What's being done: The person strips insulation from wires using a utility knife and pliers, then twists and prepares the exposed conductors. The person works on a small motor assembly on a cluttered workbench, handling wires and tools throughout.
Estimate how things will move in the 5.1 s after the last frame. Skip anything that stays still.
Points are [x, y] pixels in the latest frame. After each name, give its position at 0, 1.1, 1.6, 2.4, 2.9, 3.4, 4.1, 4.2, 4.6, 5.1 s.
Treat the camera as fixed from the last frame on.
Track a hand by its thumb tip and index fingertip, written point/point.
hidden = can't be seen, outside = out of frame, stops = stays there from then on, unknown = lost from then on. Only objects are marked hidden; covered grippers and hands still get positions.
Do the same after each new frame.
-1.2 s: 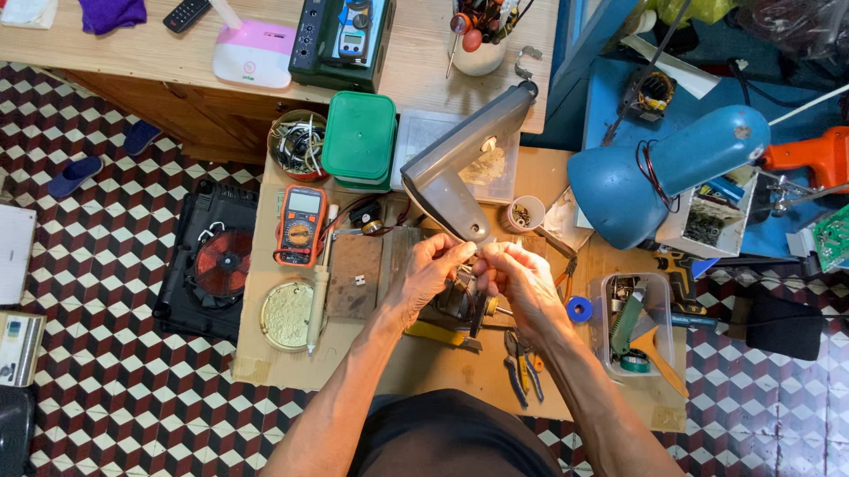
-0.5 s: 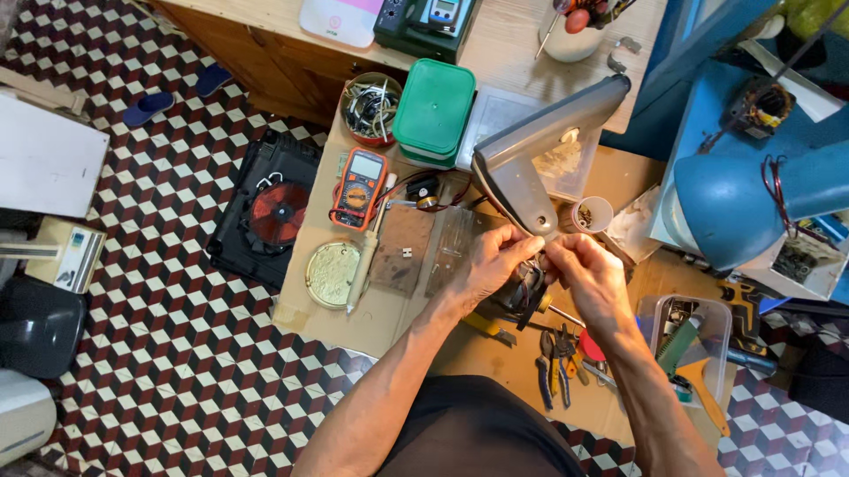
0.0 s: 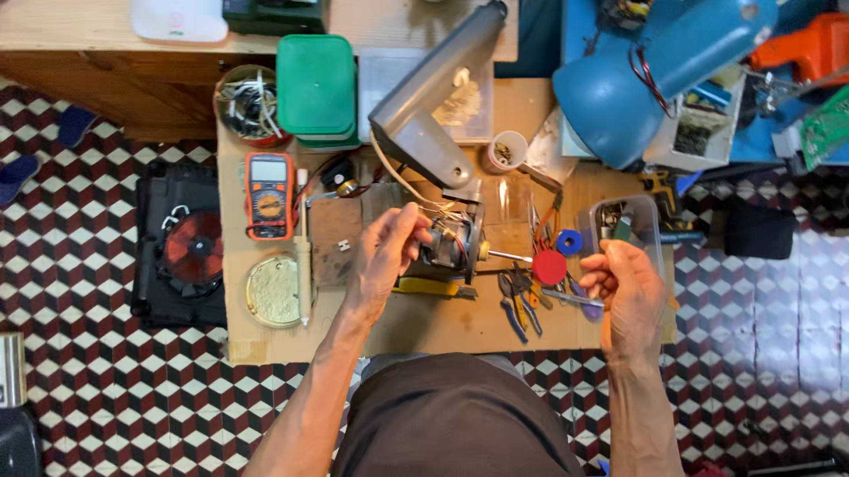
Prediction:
left hand: [409, 213]/[424, 232] [477, 292]/[461, 287] [483, 282]/[470, 284] [453, 268]/[455, 264] [456, 265]/[452, 260] [430, 259]/[442, 252] [407, 249]/[426, 249] [408, 247]/[432, 247] [435, 244]/[451, 231] [443, 239]/[445, 225]
right hand: [614, 251]/[599, 247] [589, 305]/[582, 305] [525, 269]/[516, 273] [510, 210]/[498, 204] [487, 202]/[482, 207] [475, 200]/[467, 207] [492, 165]/[477, 199] [491, 164]/[476, 197] [528, 212]/[502, 216] [692, 239]/[693, 237]

